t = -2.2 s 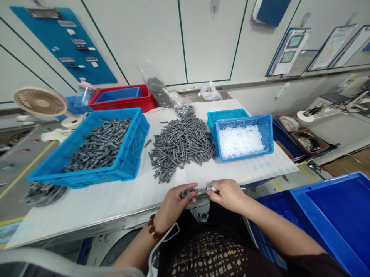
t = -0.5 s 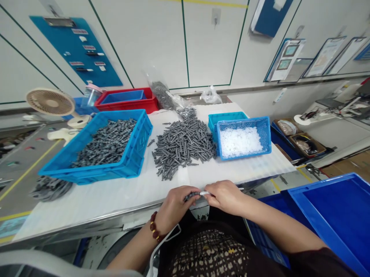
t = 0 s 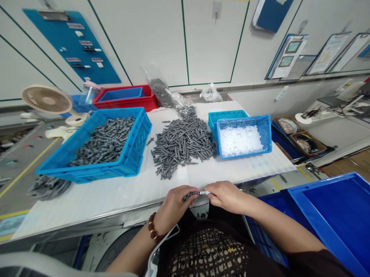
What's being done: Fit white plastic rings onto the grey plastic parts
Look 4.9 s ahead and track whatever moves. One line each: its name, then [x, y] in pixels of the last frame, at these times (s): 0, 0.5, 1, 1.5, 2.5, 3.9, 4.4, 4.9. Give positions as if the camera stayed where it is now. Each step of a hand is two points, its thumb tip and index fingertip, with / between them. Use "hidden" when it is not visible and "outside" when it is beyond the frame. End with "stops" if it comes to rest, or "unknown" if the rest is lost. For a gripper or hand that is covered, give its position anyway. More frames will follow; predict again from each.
pen-shaped metal ring-fitting tool: [206, 192] [208, 192] [209, 178] [213, 177] [209, 191] [209, 187] [208, 182] [210, 175]
handful of grey plastic parts: [190, 195] [191, 196] [190, 164] [185, 179] [190, 197] [183, 193] hidden hidden
left hand: [197, 194]/[200, 193] [198, 194]/[202, 193] [190, 165]/[190, 166] [193, 176]/[194, 177] [199, 194]/[203, 192] [194, 189]/[196, 188] [115, 128]/[103, 120] [178, 160]/[178, 161]
right hand: [209, 196]/[208, 197] [204, 195]/[211, 195] [210, 180]/[205, 178] [214, 179]/[216, 183] [205, 194]/[210, 195] [208, 189]/[213, 192] [209, 184]/[206, 184] [214, 178]/[210, 180]

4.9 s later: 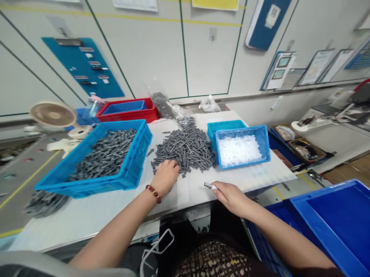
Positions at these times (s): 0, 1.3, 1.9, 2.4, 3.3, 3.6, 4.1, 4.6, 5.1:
pen-shaped metal ring-fitting tool: [210, 186] [212, 207] [209, 206] [209, 204] [209, 204] [211, 205] [213, 200] [206, 204] [200, 213]
left hand: [178, 171]/[178, 172] [201, 211]/[202, 213] [198, 209]/[202, 208] [197, 209]/[200, 211] [198, 208]/[202, 206] [199, 211]/[204, 208] [196, 209]/[200, 205] [202, 198]/[198, 205] [202, 184]/[200, 197]
right hand: [214, 190]/[211, 192] [206, 211]/[216, 210] [213, 209]/[213, 213] [213, 207]/[213, 211] [212, 207]/[215, 211] [208, 209]/[215, 208] [209, 205]/[216, 202] [202, 211]/[207, 205] [196, 218]/[203, 210]

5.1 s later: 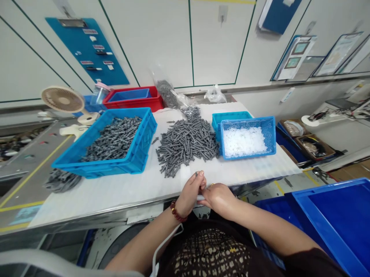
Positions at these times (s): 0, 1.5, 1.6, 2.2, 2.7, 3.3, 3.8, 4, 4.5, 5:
pen-shaped metal ring-fitting tool: [201, 198] [214, 186] [214, 186] [210, 190] [211, 190] [211, 190] [213, 190] [213, 190] [219, 178] [223, 172]
handful of grey plastic parts: hidden [192, 192] [191, 193] [196, 195] [196, 196] [195, 195] [195, 196] [195, 196] [189, 169] [202, 157]
left hand: [204, 171]/[202, 183] [199, 190]/[200, 191] [199, 191]/[200, 192] [203, 192]/[208, 190] [204, 191]/[207, 191] [203, 190]/[207, 191] [204, 192]/[207, 192] [204, 191]/[207, 191] [199, 168]/[199, 169] [203, 156]/[205, 156]
right hand: [197, 202]/[204, 196] [214, 188]/[217, 191] [214, 190]/[216, 192] [211, 193]/[212, 195] [211, 193]/[213, 196] [212, 193]/[213, 195] [211, 193]/[214, 196] [208, 192]/[215, 195] [218, 179]/[219, 185] [225, 174]/[222, 178]

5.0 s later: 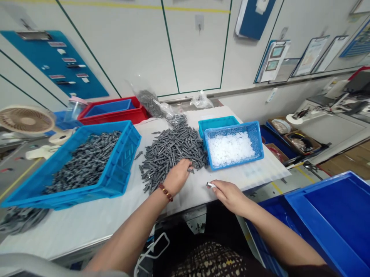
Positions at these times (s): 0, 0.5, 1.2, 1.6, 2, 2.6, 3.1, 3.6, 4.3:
pen-shaped metal ring-fitting tool: [212, 185] [203, 197] [199, 207] [199, 206] [202, 206] [203, 204] [210, 187] [212, 185] [197, 208]
handful of grey plastic parts: [190, 169] [177, 208] [178, 217] [178, 217] [179, 219] [186, 214] [178, 179] [186, 168] [182, 215]
left hand: [190, 168]/[192, 168] [185, 203]/[188, 201] [187, 211]/[191, 209] [187, 211]/[192, 210] [186, 212]/[193, 210] [188, 211]/[197, 202] [188, 176]/[185, 185] [188, 168]/[192, 167] [186, 212]/[188, 212]
right hand: [213, 187]/[210, 191] [204, 200]/[205, 206] [197, 210]/[201, 211] [200, 210]/[201, 213] [197, 209]/[205, 210] [195, 206]/[205, 206] [208, 190]/[206, 192] [213, 188]/[213, 194] [200, 213]/[200, 213]

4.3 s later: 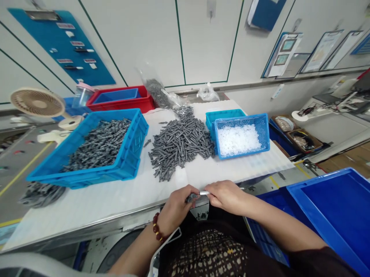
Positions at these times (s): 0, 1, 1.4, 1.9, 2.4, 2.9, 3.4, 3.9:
pen-shaped metal ring-fitting tool: [205, 192] [208, 194] [209, 194] [210, 191] [210, 183] [213, 178] [212, 180] [205, 191]
handful of grey plastic parts: hidden hidden hidden hidden hidden hidden [188, 179] [189, 193]
left hand: [196, 195]/[197, 195] [191, 198]/[201, 195] [192, 200]/[202, 195] [188, 198]/[199, 193] [113, 133]/[103, 125] [183, 163]/[182, 164] [190, 179]/[195, 178] [196, 192]/[199, 191]
right hand: [209, 197]/[209, 197] [210, 197]/[207, 200] [207, 196]/[212, 199] [207, 194]/[214, 197] [209, 185]/[211, 190] [215, 180]/[209, 179] [214, 182]/[214, 188] [208, 193]/[208, 194]

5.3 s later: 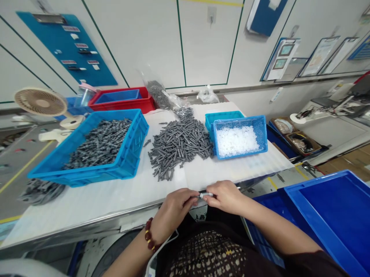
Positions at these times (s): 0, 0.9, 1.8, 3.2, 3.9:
pen-shaped metal ring-fitting tool: [207, 195] [209, 177] [208, 184] [208, 193] [210, 186]
handful of grey plastic parts: [192, 199] [181, 162] [184, 186] [189, 196] [187, 189]
left hand: [196, 198]/[200, 196] [182, 164]/[181, 166] [190, 187]/[191, 187] [195, 196]/[199, 195] [190, 190]/[193, 185]
right hand: [203, 197]/[211, 198] [211, 179]/[208, 181] [212, 187]/[212, 189] [207, 195]/[209, 199] [208, 189]/[211, 191]

